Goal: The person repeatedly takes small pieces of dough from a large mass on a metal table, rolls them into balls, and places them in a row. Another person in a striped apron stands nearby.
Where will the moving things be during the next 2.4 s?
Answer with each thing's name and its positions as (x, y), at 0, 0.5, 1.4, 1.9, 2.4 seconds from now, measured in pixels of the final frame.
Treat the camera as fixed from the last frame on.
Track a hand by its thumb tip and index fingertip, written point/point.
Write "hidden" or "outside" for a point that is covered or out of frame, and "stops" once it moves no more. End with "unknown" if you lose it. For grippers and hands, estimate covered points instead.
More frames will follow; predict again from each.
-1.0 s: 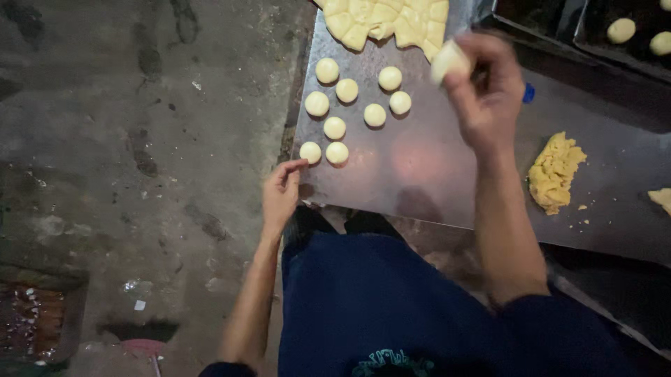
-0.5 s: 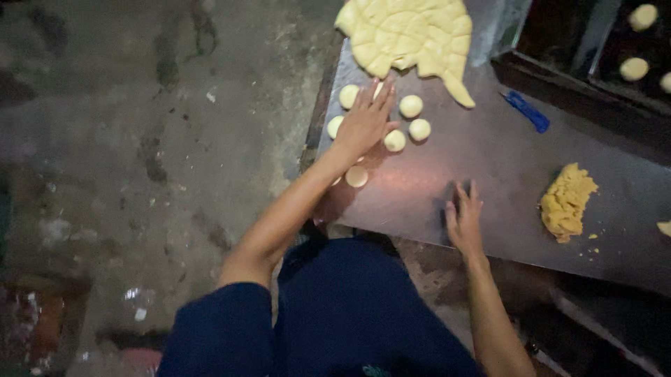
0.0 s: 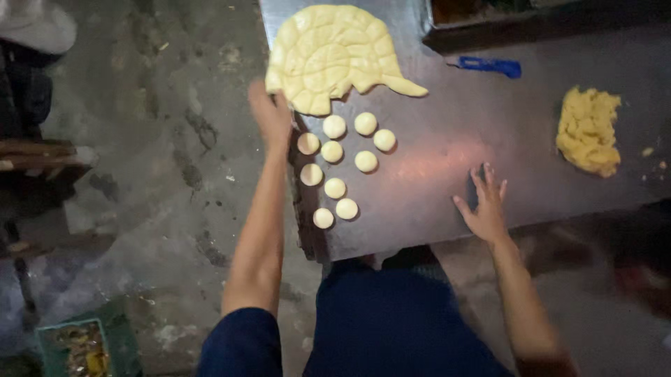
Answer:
small pale dough piece: (275, 80) (261, 87) (326, 214) (405, 192) hidden
left hand: (283, 89)/(267, 82) (264, 91)/(255, 87) (327, 230)/(320, 202) (396, 195)/(394, 185) (449, 194)/(438, 152)
right hand: (458, 199)/(477, 170) (399, 177)/(405, 152) (478, 154)/(475, 144) (592, 121)/(599, 113) (591, 65)/(600, 45)

